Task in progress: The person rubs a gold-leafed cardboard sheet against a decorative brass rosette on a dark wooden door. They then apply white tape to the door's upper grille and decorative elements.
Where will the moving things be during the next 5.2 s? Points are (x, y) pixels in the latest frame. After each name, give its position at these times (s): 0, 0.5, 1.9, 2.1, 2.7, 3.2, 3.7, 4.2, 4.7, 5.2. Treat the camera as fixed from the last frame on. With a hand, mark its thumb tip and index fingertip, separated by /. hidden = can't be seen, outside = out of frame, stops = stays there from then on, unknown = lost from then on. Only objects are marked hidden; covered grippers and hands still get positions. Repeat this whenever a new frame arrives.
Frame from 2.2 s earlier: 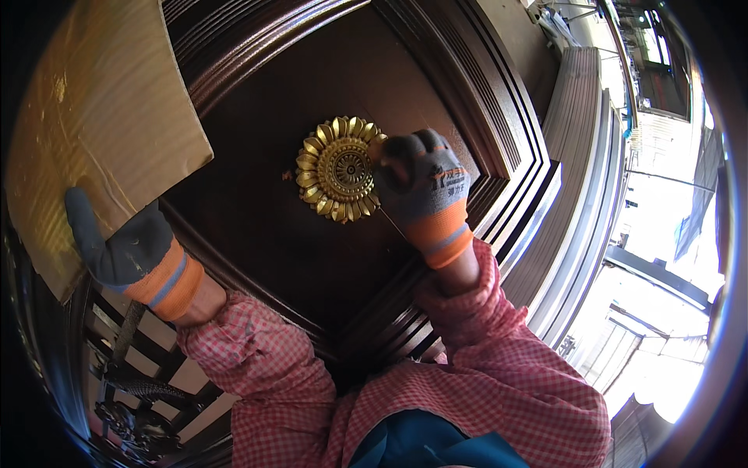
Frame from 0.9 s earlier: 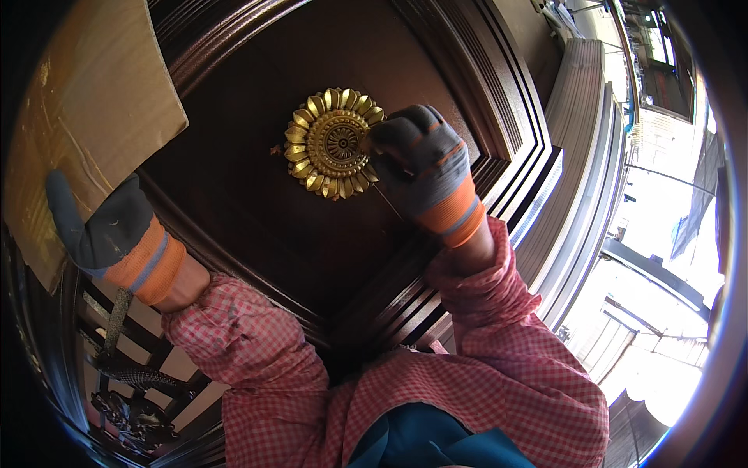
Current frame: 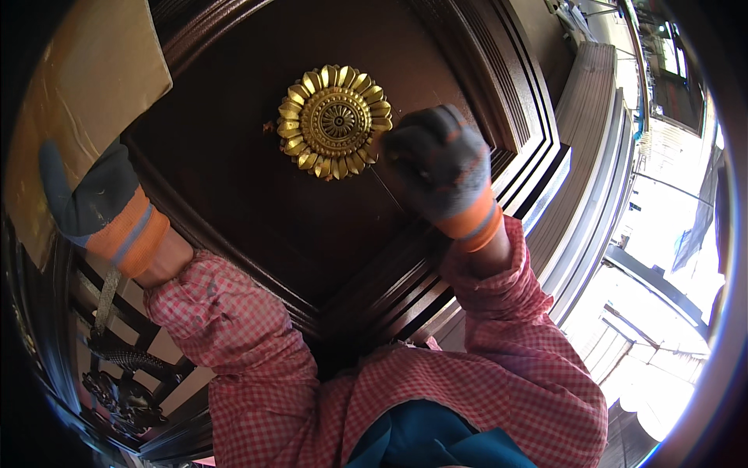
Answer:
gold-stained cardboard sheet: (79, 99) (79, 104) (71, 114) (71, 114) (69, 116) (71, 118) (76, 122) (54, 116) hidden (68, 368)
pink sponge with gold-stained tip: (376, 143) (375, 144) (347, 173) (342, 165) (322, 172) (311, 158) (312, 118) (493, 112) (569, 248) (511, 232)
left hand: (77, 162)/(58, 144) (76, 157)/(55, 141) (92, 147)/(59, 135) (102, 141)/(59, 134) (89, 147)/(60, 137) (92, 145)/(65, 136) (77, 148)/(64, 132) (63, 151)/(66, 121) (75, 363)/(62, 321) (159, 397)/(138, 404)
right hand: (389, 158)/(389, 138) (385, 158)/(382, 142) (366, 184)/(357, 166) (359, 170)/(351, 154) (341, 182)/(333, 166) (330, 169)/(320, 150) (322, 124)/(320, 99) (522, 130)/(530, 109) (594, 262)/(587, 202) (523, 244)/(503, 204)

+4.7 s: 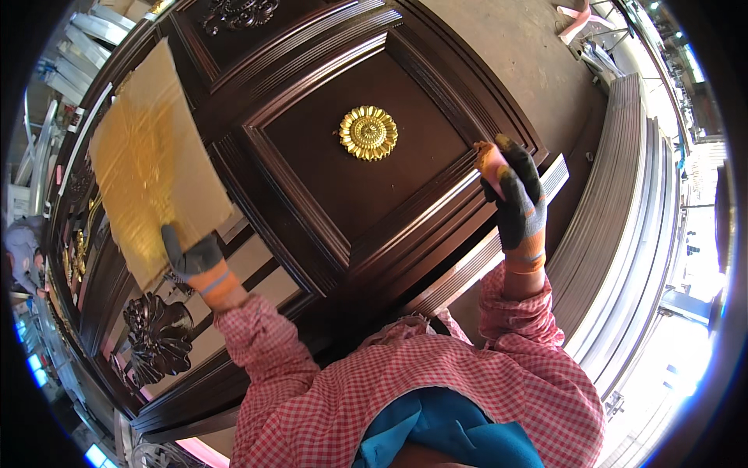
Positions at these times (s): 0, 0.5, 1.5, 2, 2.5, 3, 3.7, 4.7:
gold-stained cardboard sheet: (152, 170) (136, 262) (155, 244) (168, 234) (217, 192) (197, 212) (214, 202) (217, 189)
pink sponge with gold-stained tip: (492, 167) (477, 190) (451, 140) (429, 162) (304, 210) (286, 234) (299, 231) (325, 214)
left hand: (164, 231)/(167, 212) (201, 316)/(178, 318) (231, 258)/(205, 255) (244, 249)/(211, 250) (282, 212)/(246, 218) (256, 221)/(228, 224) (269, 216)/(239, 218) (278, 195)/(248, 196)
right hand: (508, 167)/(501, 140) (484, 193)/(471, 175) (460, 140)/(434, 139) (450, 150)/(423, 142) (313, 227)/(312, 198) (341, 132)/(333, 92) (345, 135)/(326, 95) (353, 226)/(356, 181)

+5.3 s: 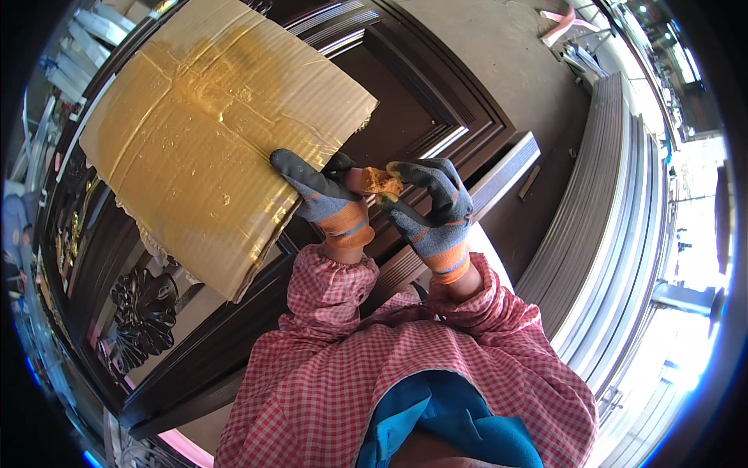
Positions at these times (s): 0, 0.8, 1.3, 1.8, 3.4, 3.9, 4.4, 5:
gold-stained cardboard sheet: (222, 135) (403, 121) (513, 135) (549, 156) (562, 145) (557, 146) (523, 155) (483, 185)
pink sponge with gold-stained tip: (373, 181) (488, 223) (537, 243) (570, 262) (559, 234) (566, 234) (624, 270) (537, 191)
left hand: (335, 148)/(278, 149) (435, 167)/(435, 151) (523, 185)/(515, 164) (562, 202)/(549, 185) (569, 186)/(547, 161) (563, 183)/(552, 166) (515, 231)/(502, 201) (479, 280)/(482, 254)
right hand: (382, 202)/(396, 172) (561, 257)/(569, 246) (560, 291)/(583, 288) (573, 281)/(586, 284) (583, 257)/(583, 262) (576, 269)/(594, 255) (617, 276)/(627, 259) (548, 196)/(550, 183)

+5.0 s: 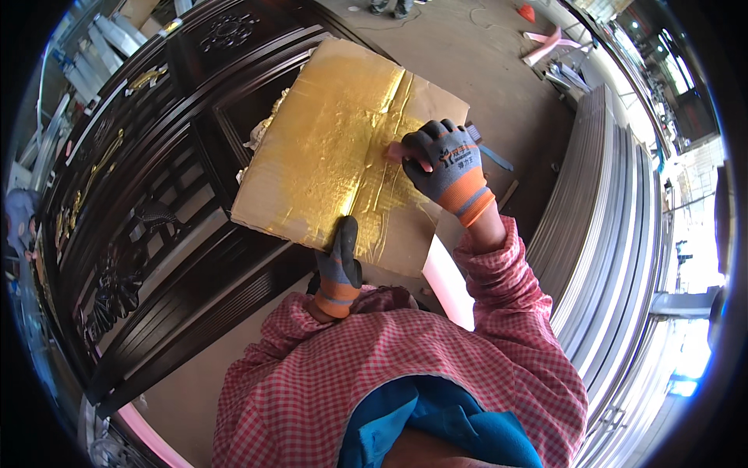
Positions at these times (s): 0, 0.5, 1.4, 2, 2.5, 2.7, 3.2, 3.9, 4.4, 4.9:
gold-stained cardboard sheet: (348, 152) (297, 134) (209, 109) stops
pink sponge with gold-stained tip: (397, 151) (385, 114) (335, 110) (329, 115) (327, 117) (327, 115) (336, 111) (343, 117) (314, 114) (325, 107)
left hand: (352, 246)/(350, 217) (302, 214)/(291, 192) (215, 133)/(215, 130) (219, 133)/(214, 129) (218, 130)/(211, 131) (216, 128)/(213, 128) (212, 130)/(213, 126) stops
right hand: (413, 156)/(414, 143) (389, 113)/(388, 115) (331, 118)/(334, 106) (328, 126)/(328, 116) (330, 119)/(328, 111) (328, 118)/(327, 114) (335, 117)/(333, 111) (340, 121)/(339, 114) (315, 121)/(319, 112) (328, 108)/(326, 100)

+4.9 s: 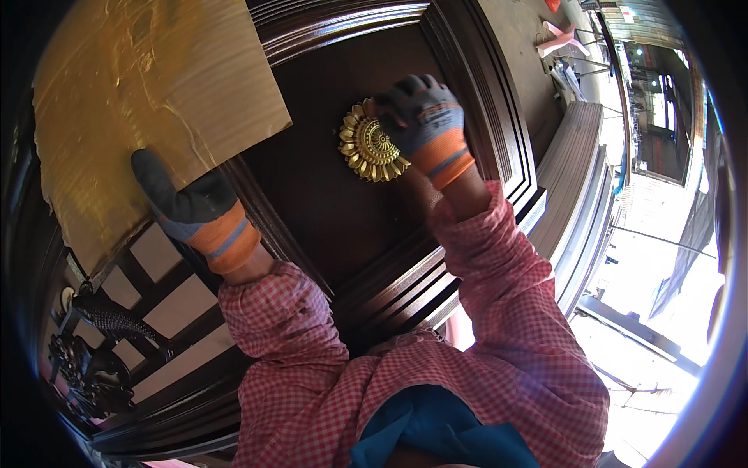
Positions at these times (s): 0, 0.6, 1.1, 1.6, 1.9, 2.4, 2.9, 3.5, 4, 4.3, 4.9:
gold-stained cardboard sheet: (146, 99) (145, 101) (145, 96) (130, 99) (105, 112) hidden outside (42, 358) (126, 53) (130, 55) (145, 66)
pink sponge with gold-stained tip: (380, 115) (405, 137) (356, 122) (359, 130) (429, 142) (560, 258) (562, 339) (515, 301) (491, 218) (485, 207) (380, 101)
left hand: (147, 160)/(149, 134) (152, 159)/(143, 139) (148, 159)/(144, 134) (158, 151)/(141, 141) (119, 178)/(121, 142) (125, 443)/(96, 418) outside (119, 423)/(88, 391) (111, 186)/(129, 128) (121, 165)/(130, 127) (158, 168)/(125, 152)
right hand: (385, 117)/(385, 102) (403, 145)/(404, 130) (358, 129)/(361, 109) (347, 132)/(362, 111) (425, 149)/(432, 132) (549, 265)/(560, 254) (567, 336)/(567, 333) (529, 303)/(517, 283) (500, 219)/(485, 200) (474, 212)/(470, 189) (388, 111)/(392, 99)

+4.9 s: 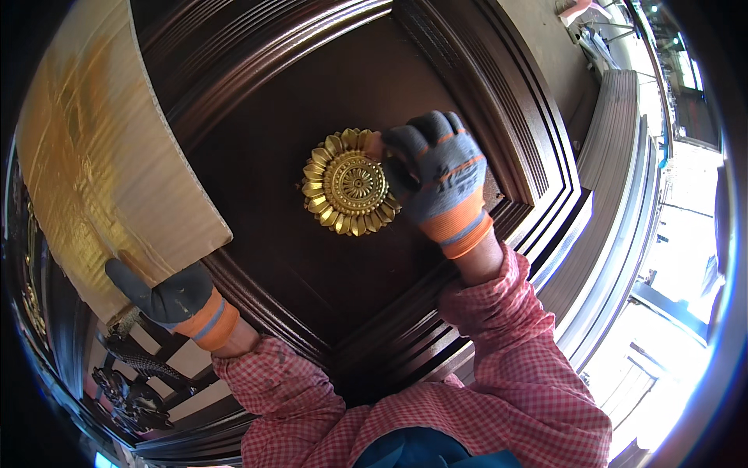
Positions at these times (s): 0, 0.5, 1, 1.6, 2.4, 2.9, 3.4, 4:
gold-stained cardboard sheet: (105, 164) (113, 168) (112, 174) (113, 171) (53, 281) outside outside outside
pink sponge with gold-stained tip: (375, 146) (360, 138) (362, 147) (397, 184) (608, 339) outside hidden hidden
left hand: (146, 264)/(113, 252) (164, 253)/(123, 254) (166, 249)/(123, 253) (125, 254)/(118, 229) (105, 367)/(93, 324) outside outside outside
right hand: (390, 158)/(392, 141) (372, 159)/(374, 136) (365, 163)/(364, 143) (397, 195)/(399, 177) (620, 351)/(626, 308) outside/(579, 465) unknown

